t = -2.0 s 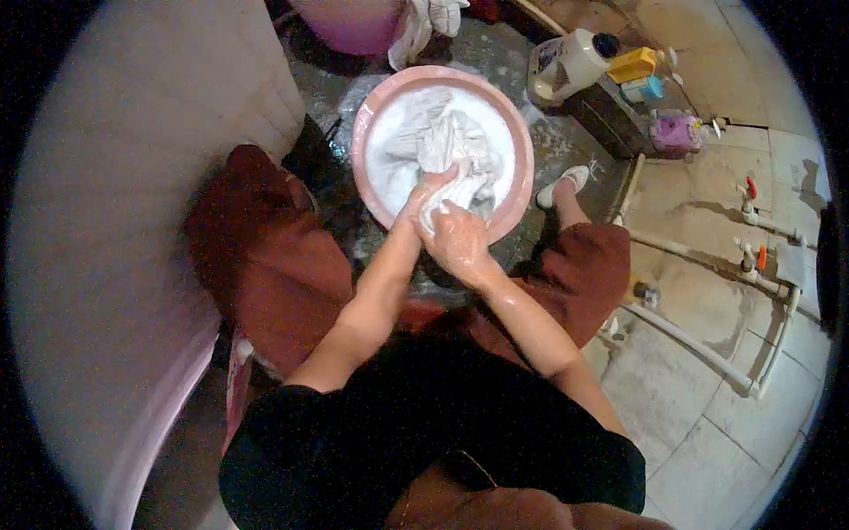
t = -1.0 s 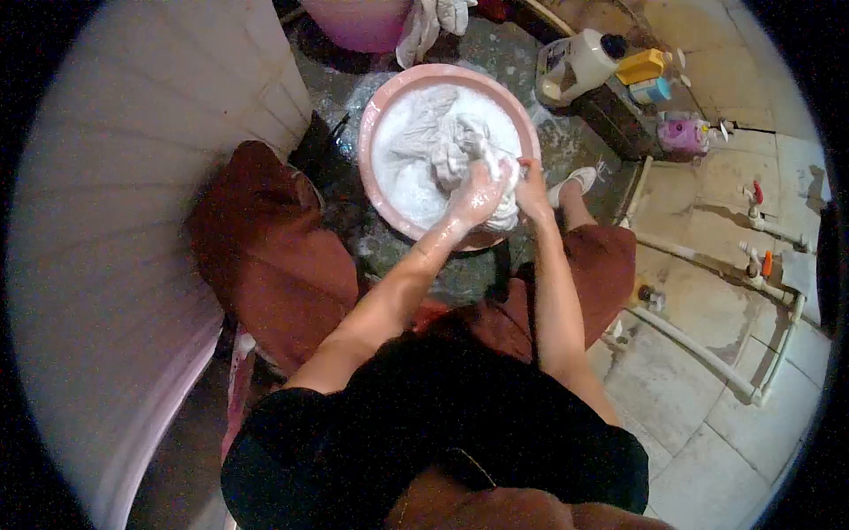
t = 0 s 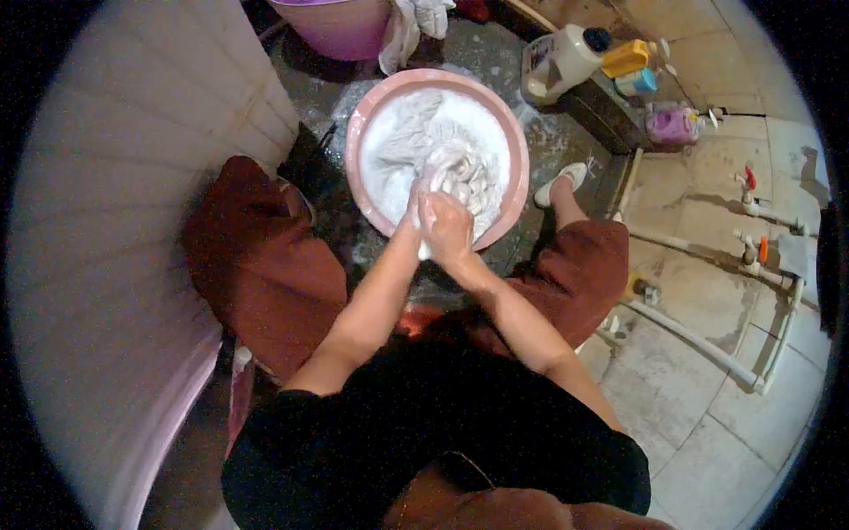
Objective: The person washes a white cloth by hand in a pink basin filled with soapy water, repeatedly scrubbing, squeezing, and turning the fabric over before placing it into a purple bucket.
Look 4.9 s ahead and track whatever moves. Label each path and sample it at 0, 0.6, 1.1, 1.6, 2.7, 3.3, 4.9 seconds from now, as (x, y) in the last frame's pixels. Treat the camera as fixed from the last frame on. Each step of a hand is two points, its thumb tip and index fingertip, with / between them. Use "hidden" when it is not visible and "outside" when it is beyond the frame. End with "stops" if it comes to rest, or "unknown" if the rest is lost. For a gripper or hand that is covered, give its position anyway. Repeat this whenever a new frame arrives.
white cloth: (456, 172) (476, 156) (463, 165) (459, 163) (458, 165) stops
left hand: (434, 175)/(448, 179) (481, 164)/(477, 149) (454, 160)/(475, 178) (424, 187)/(445, 184) (439, 173)/(455, 176) (460, 165)/(473, 164) (447, 178)/(456, 174)
right hand: (431, 194)/(435, 196) (500, 156)/(492, 161) (435, 203)/(441, 190) (444, 181)/(448, 180) (422, 193)/(430, 197) (422, 190)/(419, 191) (430, 193)/(435, 194)

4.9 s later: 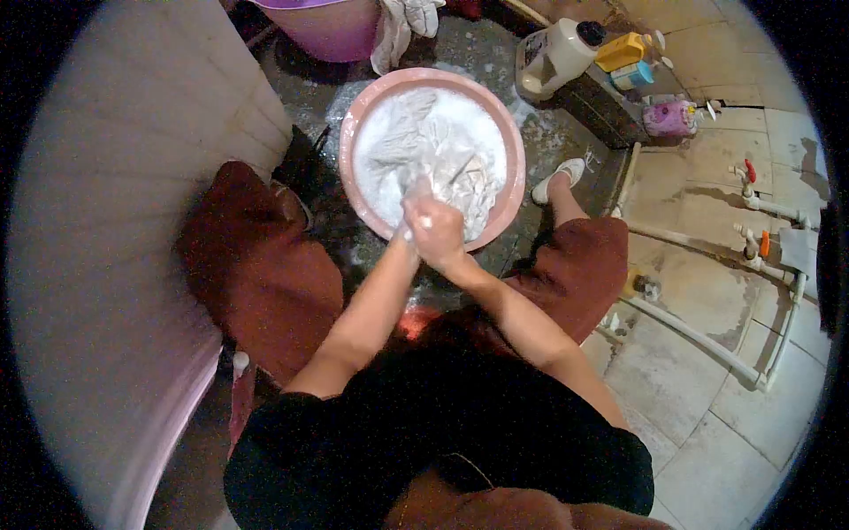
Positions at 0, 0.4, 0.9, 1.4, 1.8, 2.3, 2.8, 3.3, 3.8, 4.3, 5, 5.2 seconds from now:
white cloth: (451, 170) (448, 167) (454, 179) (442, 175) (462, 180) (452, 182) (448, 178) (455, 174) (432, 165) (451, 169) (480, 161) (477, 160)
left hand: (441, 178)/(450, 173) (454, 155)/(437, 136) (440, 162)/(453, 173) (451, 173)/(468, 171) (448, 151)/(461, 157) (418, 158)/(442, 165) (437, 169)/(454, 169) (444, 139)/(449, 146) (457, 168)/(475, 177) (448, 176)/(471, 177) (493, 137)/(498, 131) (469, 148)/(483, 149)
right hand: (423, 195)/(429, 195) (482, 158)/(483, 157) (416, 203)/(421, 207) (460, 162)/(458, 177) (476, 151)/(479, 161) (410, 212)/(417, 209) (448, 166)/(449, 172) (483, 154)/(483, 162) (467, 164)/(469, 161) (430, 192)/(439, 192) (505, 155)/(488, 155) (539, 144)/(531, 148)

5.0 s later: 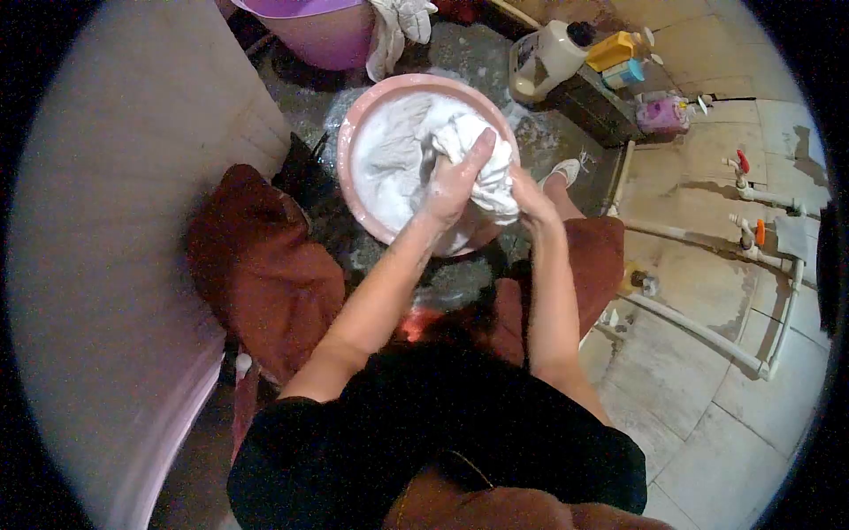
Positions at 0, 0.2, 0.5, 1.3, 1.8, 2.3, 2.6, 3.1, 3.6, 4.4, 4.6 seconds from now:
white cloth: (475, 162) (471, 161) (443, 169) (449, 176) (443, 180) (445, 174) (452, 147) (440, 163) (439, 162) (437, 148) (429, 165)
left hand: (486, 137)/(490, 132) (463, 149)/(478, 150) (441, 175)/(462, 188) (481, 190)/(480, 200) (451, 174)/(457, 172) (438, 177)/(452, 177) (483, 157)/(484, 153) (436, 176)/(417, 189) (429, 179)/(443, 177) (440, 164)/(431, 166) (475, 191)/(476, 178)
right hand: (499, 155)/(482, 156) (532, 144)/(524, 148) (417, 213)/(421, 212) (481, 150)/(478, 148) (467, 167)/(468, 174) (435, 184)/(437, 188) (494, 153)/(479, 157) (463, 177)/(471, 168) (423, 182)/(436, 182) (484, 151)/(498, 143) (472, 150)/(475, 152)

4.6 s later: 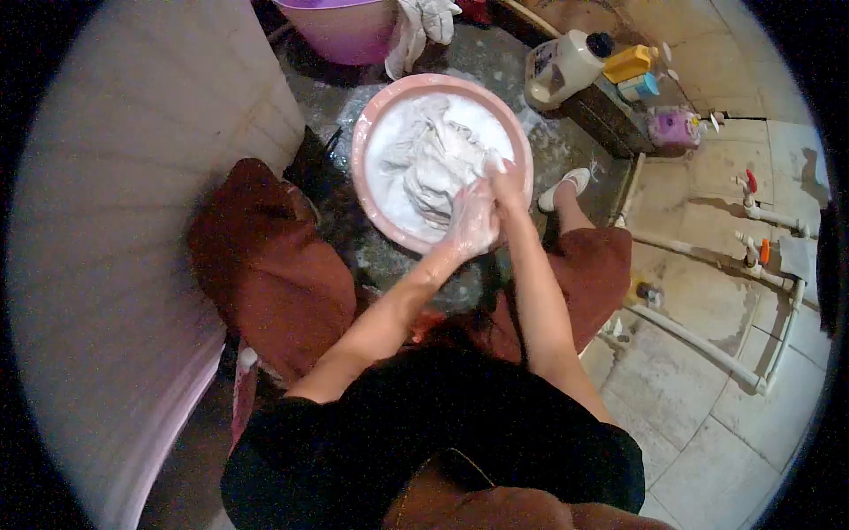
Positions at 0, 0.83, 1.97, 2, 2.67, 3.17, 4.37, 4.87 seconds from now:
white cloth: (444, 166) (450, 163) (463, 161) (460, 163) (471, 161) (477, 167) (472, 174) (465, 190)
left hand: (490, 194)/(492, 182) (460, 174)/(477, 177) (463, 184)/(470, 183) (464, 183)/(471, 180) (480, 175)/(482, 166) (485, 197)/(481, 201) (442, 210)/(434, 194) (427, 153)/(424, 146)
right hand: (487, 153)/(489, 156) (451, 173)/(456, 175) (467, 180)/(471, 188) (470, 177)/(472, 185) (472, 179)/(472, 182) (476, 182)/(484, 177) (535, 166)/(541, 166) (513, 202)/(508, 190)

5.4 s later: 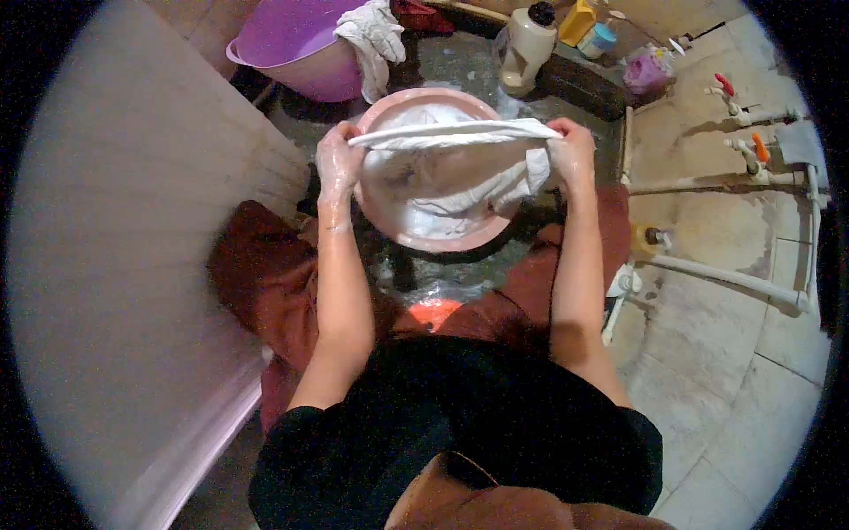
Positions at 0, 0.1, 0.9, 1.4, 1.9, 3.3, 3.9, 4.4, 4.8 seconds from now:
white cloth: (458, 159) (459, 162) (437, 162) (426, 177) (442, 173) (427, 162) (428, 167) (431, 172) (434, 177)
left hand: (361, 136)/(357, 130) (358, 143)/(354, 141) (466, 155)/(465, 143) (443, 178)/(467, 176) (448, 183)/(456, 180) (446, 189)/(429, 167) (451, 193)/(454, 184) (463, 209)/(463, 186) (432, 169)/(449, 180)
right hand: (552, 134)/(549, 127) (560, 129)/(556, 121) (473, 162)/(476, 116) (426, 216)/(437, 204) (469, 179)/(482, 170) (474, 156)/(465, 163) (514, 135)/(503, 143) (463, 162)/(478, 162) (441, 186)/(444, 184)

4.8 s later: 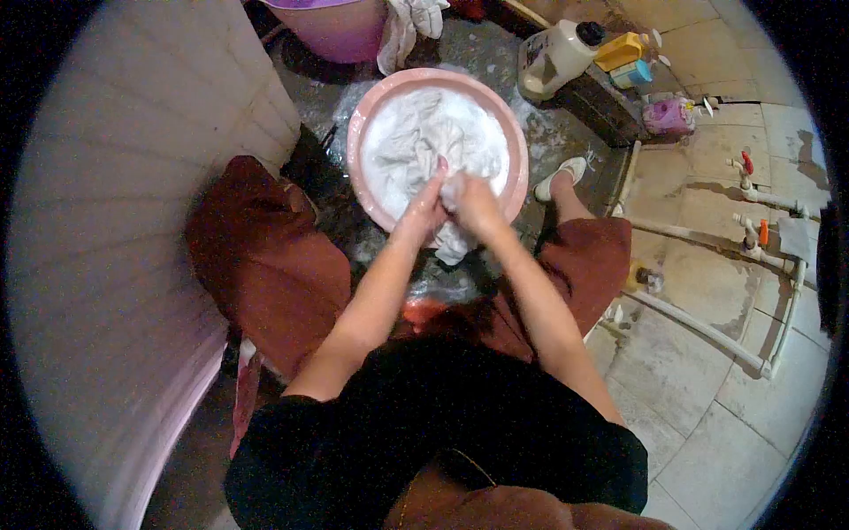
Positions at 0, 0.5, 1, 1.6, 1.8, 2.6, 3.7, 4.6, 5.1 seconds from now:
white cloth: (448, 172) (443, 170) (437, 153) (446, 169) (455, 177) (444, 175) (431, 208) (464, 173) (447, 173)
left hand: (449, 163)/(461, 178) (434, 181)/(444, 176) (428, 138)/(449, 134) (430, 163)/(448, 163) (442, 165)/(453, 161) (434, 165)/(446, 166) (435, 152)/(428, 135) (435, 132)/(449, 143) (444, 133)/(439, 110)
right hand: (454, 184)/(456, 182) (429, 188)/(439, 190) (446, 169)/(464, 137) (431, 191)/(436, 180) (465, 170)/(467, 169) (429, 195)/(435, 183) (443, 167)/(447, 161) (411, 143)/(423, 134) (460, 139)/(475, 123)

